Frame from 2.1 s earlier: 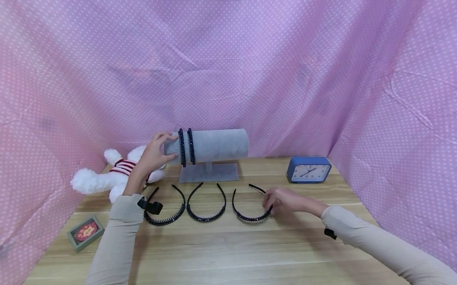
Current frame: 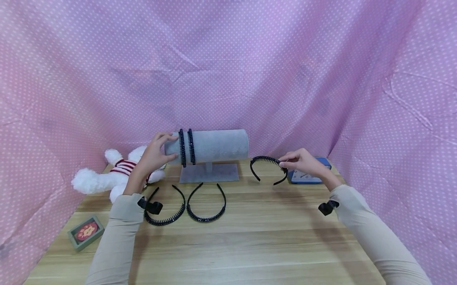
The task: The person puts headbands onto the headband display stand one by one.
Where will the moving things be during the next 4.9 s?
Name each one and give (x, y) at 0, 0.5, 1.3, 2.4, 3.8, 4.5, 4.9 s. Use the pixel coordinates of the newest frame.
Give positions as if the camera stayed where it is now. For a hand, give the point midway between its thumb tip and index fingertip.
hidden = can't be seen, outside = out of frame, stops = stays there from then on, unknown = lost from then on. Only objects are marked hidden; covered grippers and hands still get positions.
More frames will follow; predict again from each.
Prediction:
black toothed headband: (268, 168) (268, 159) (264, 148) (254, 142) (247, 144) stops
right hand: (278, 164) (278, 155) (272, 144) (257, 138) (246, 140) stops

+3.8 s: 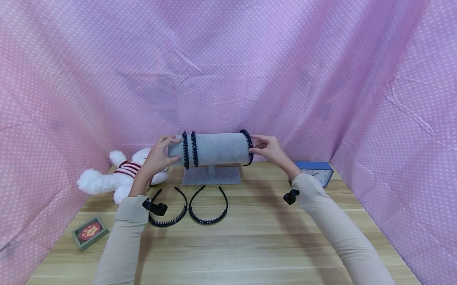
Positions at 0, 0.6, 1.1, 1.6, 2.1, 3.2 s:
black toothed headband: (249, 146) (247, 147) (247, 147) (243, 148) (237, 148) (223, 148)
right hand: (248, 143) (248, 142) (247, 140) (243, 140) (236, 142) (221, 143)

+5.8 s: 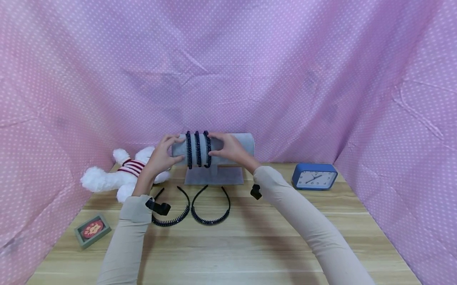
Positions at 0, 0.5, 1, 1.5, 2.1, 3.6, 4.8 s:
black toothed headband: (211, 207) (211, 207) (211, 207) (211, 207) (211, 207) (212, 207) (225, 203)

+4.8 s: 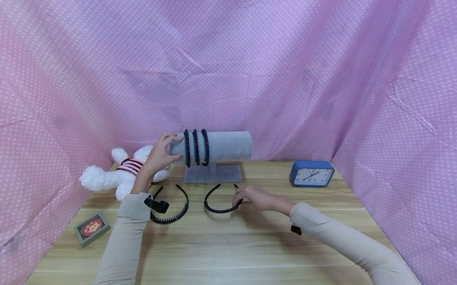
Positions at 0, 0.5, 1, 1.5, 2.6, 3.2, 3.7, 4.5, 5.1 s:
black toothed headband: (223, 200) (234, 192) (246, 183) (258, 174) (270, 145) (264, 141) (257, 141) (250, 145) (248, 145)
right hand: (234, 209) (243, 196) (256, 183) (267, 172) (281, 142) (272, 139) (261, 140) (250, 146) (249, 146)

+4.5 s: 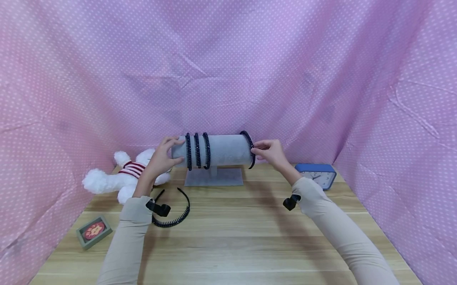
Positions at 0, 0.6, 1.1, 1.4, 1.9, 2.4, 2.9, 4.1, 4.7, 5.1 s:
black toothed headband: (251, 148) (249, 148) (248, 149) (248, 149) (248, 149) (248, 149) (244, 150) (235, 149) (230, 149) (228, 150)
right hand: (251, 148) (250, 149) (250, 147) (252, 142) (249, 138) (244, 138) (240, 139) (232, 141) (226, 141) (223, 142)

